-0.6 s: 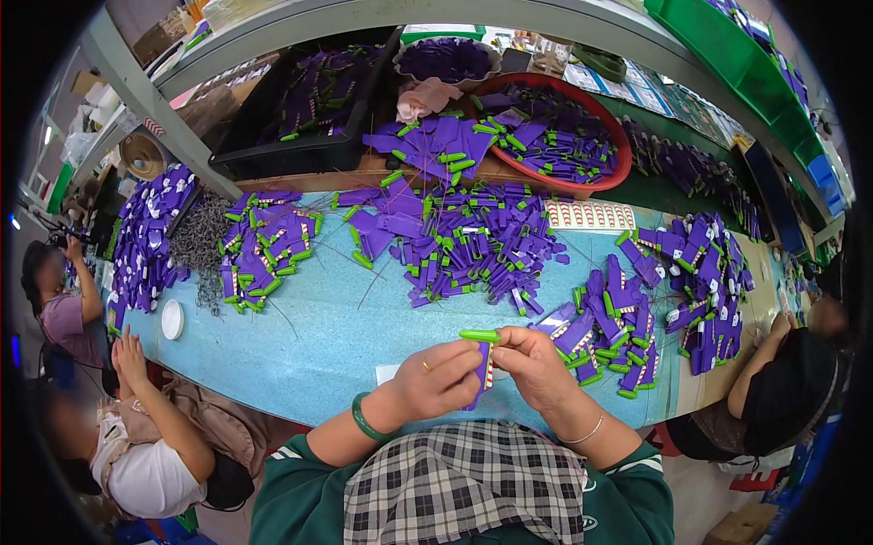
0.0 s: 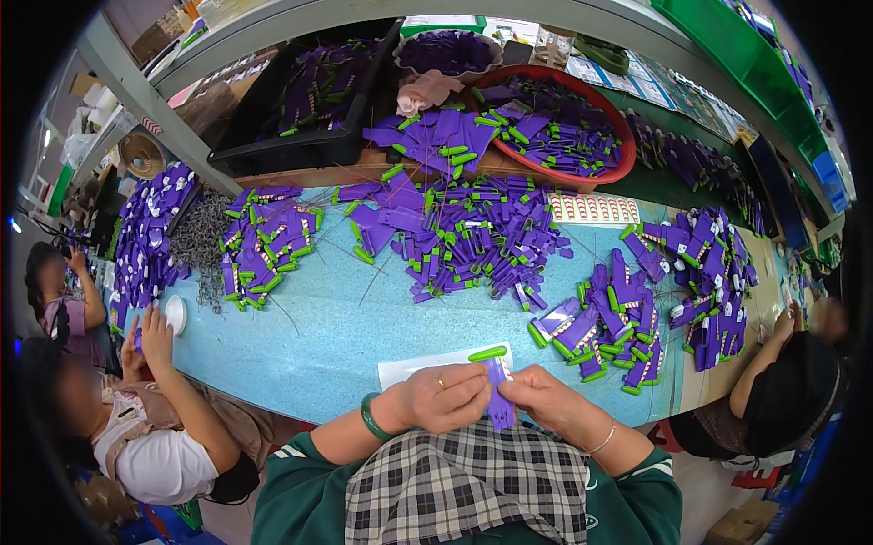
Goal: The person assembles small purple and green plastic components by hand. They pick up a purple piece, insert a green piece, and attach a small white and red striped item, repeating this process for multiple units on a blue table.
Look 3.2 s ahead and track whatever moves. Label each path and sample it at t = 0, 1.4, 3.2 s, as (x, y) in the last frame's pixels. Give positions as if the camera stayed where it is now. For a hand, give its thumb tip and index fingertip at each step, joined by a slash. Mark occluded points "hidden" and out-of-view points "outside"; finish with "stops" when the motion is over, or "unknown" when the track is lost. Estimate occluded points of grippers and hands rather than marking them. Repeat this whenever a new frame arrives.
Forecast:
purple plastic body with green end and striped sticker: (498, 388) (505, 338) (440, 326)
left hand: (477, 390)/(485, 388) (473, 350)/(476, 333) (447, 324)/(448, 313)
right hand: (498, 388)/(495, 411) (505, 354)/(499, 335) (548, 293)/(557, 279)

